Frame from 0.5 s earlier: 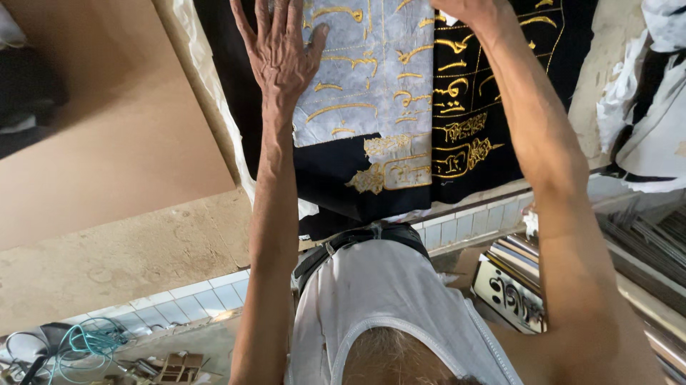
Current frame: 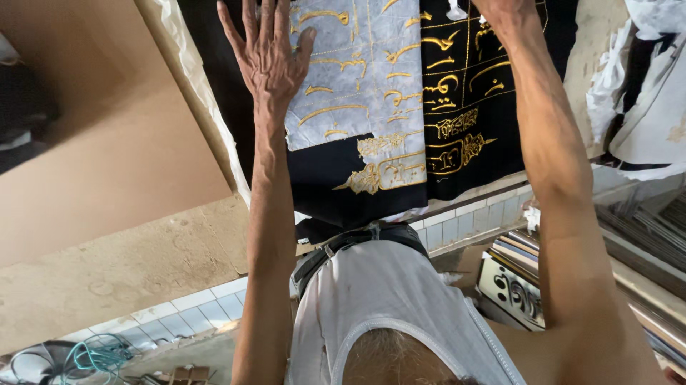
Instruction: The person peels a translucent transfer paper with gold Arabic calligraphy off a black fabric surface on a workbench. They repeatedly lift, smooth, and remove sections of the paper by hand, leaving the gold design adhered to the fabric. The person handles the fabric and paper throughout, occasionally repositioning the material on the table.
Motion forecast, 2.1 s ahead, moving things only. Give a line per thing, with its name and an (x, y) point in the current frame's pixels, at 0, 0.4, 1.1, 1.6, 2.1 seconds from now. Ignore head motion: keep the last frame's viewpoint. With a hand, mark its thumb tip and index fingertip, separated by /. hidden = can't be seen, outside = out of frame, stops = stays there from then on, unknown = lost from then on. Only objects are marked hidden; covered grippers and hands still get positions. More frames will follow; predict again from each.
torn scrap of white backing paper: (457, 11) (427, 10) (492, 63) hidden hidden
left hand: (312, 25)/outside (310, 27)/outside (309, 74)/(284, 35) (306, 209)/(276, 188) (292, 204)/(271, 191)
right hand: (443, 3)/(460, 8) (410, 12)/(427, 16) (509, 48)/(514, 50) (510, 167)/(514, 164) (312, 209)/(295, 189)

